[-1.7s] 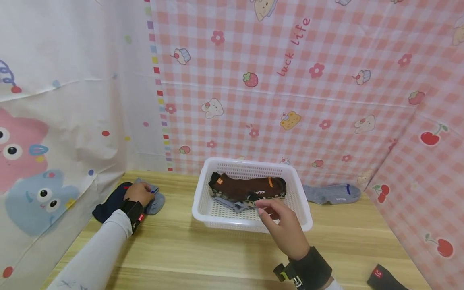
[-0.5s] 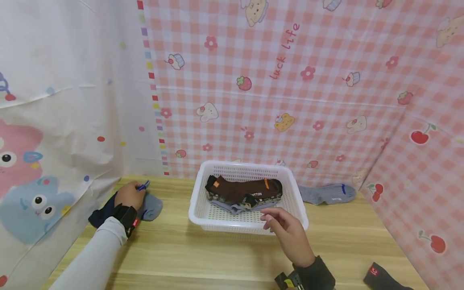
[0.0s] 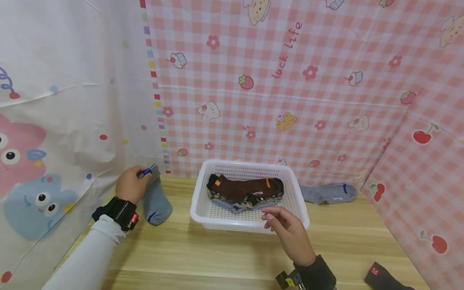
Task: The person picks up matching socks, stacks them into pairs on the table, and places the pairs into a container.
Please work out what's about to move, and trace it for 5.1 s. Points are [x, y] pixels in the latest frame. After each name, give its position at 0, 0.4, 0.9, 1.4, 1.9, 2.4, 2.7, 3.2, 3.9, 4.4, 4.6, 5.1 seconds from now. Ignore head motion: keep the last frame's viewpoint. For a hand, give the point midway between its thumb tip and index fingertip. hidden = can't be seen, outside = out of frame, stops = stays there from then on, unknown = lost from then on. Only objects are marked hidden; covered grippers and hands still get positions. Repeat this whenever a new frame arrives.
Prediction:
gray sock with blue stripe: [154, 196] [157, 193] [160, 199] [177, 227] [217, 252] [222, 239] [227, 232] [241, 238] [239, 252] [236, 265] [233, 270] [238, 272]
left hand: [152, 171] [155, 167] [157, 172] [177, 198] [213, 225] [208, 220] [205, 220] [205, 233] [209, 243] [207, 249] [203, 251] [219, 259]
right hand: [262, 211] [260, 211] [252, 216] [229, 234] [214, 250] [225, 244] [242, 242] [258, 245] [264, 256] [259, 274] [256, 278] [259, 269]

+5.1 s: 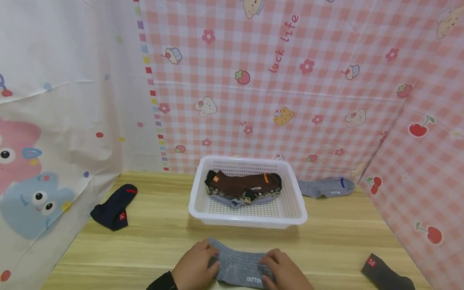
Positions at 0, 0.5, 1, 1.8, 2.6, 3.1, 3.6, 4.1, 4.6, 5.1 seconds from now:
gray sock with blue stripe: [325, 188] [325, 188] [325, 188] [325, 188] [325, 188] [327, 185] [327, 186] [331, 185] [312, 176] [318, 178]
left hand: [219, 254] [224, 261] [223, 260] [220, 233] [215, 227] [219, 230] [219, 233] [222, 234] [225, 235] [226, 237]
right hand: [258, 263] [257, 266] [258, 264] [306, 226] [301, 193] [299, 190] [299, 192] [305, 186] [317, 175] [322, 169]

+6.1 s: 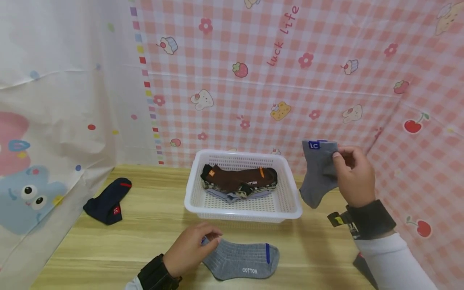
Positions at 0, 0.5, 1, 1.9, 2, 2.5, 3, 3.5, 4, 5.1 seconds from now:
gray sock with blue stripe: [318, 172] [313, 194] [288, 224] [222, 252] [218, 255] [253, 253] [233, 257] [237, 257] [236, 254] [226, 257]
left hand: [223, 234] [224, 235] [225, 236] [212, 219] [211, 219] [209, 233] [207, 239] [207, 239] [205, 228] [219, 243]
right hand: [331, 151] [325, 168] [293, 200] [225, 231] [221, 234] [207, 252] [248, 235] [272, 242] [274, 244] [230, 249]

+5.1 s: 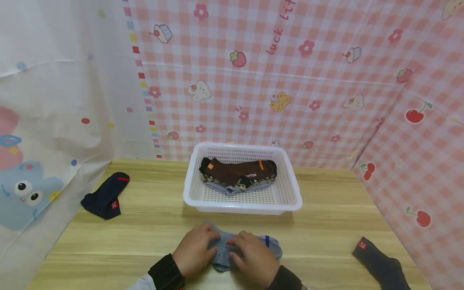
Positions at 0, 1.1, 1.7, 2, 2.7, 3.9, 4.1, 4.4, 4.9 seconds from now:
gray sock with blue stripe: [225, 251] [236, 251] [238, 250] [239, 252] [236, 262] [243, 163] [242, 160] [240, 161] [239, 165]
left hand: [219, 237] [217, 245] [216, 229] [215, 229] [208, 243] [214, 145] [214, 142] [214, 146] [213, 156]
right hand: [229, 243] [253, 247] [264, 237] [267, 241] [268, 251] [277, 155] [273, 151] [270, 151] [266, 157]

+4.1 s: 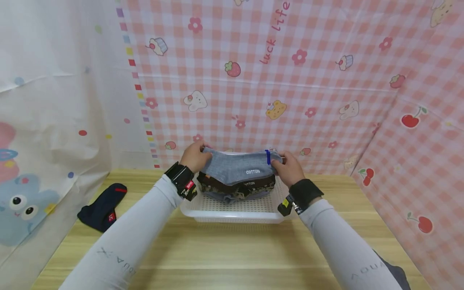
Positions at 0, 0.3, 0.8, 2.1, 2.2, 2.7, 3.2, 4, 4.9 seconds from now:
gray sock with blue stripe: [238, 168] [237, 168] [236, 172] [237, 178] [238, 178] [231, 180] stops
navy sock with red stripe: [102, 207] [102, 207] [102, 207] [102, 207] [102, 207] [102, 207] [104, 204] [106, 200] [117, 202]
left hand: [211, 150] [211, 154] [211, 164] [224, 180] [226, 176] [205, 150] [146, 175] [119, 215] [118, 209]
right hand: [270, 157] [268, 158] [263, 164] [249, 175] [250, 175] [247, 166] [247, 167] [240, 214] [236, 238]

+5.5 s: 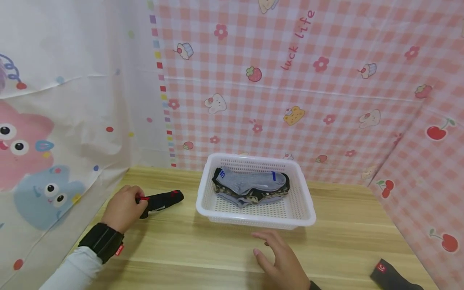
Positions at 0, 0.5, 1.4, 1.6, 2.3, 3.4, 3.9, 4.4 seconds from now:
navy sock with red stripe: [158, 202] [163, 212] [211, 230] [222, 238] [231, 237] [244, 259] [237, 271] [237, 272]
left hand: [147, 198] [160, 199] [201, 210] [212, 217] [214, 222] [211, 242] [209, 250] [221, 265]
right hand: [252, 238] [245, 237] [223, 240] [218, 242] [238, 244] [269, 252] [264, 273] [257, 266]

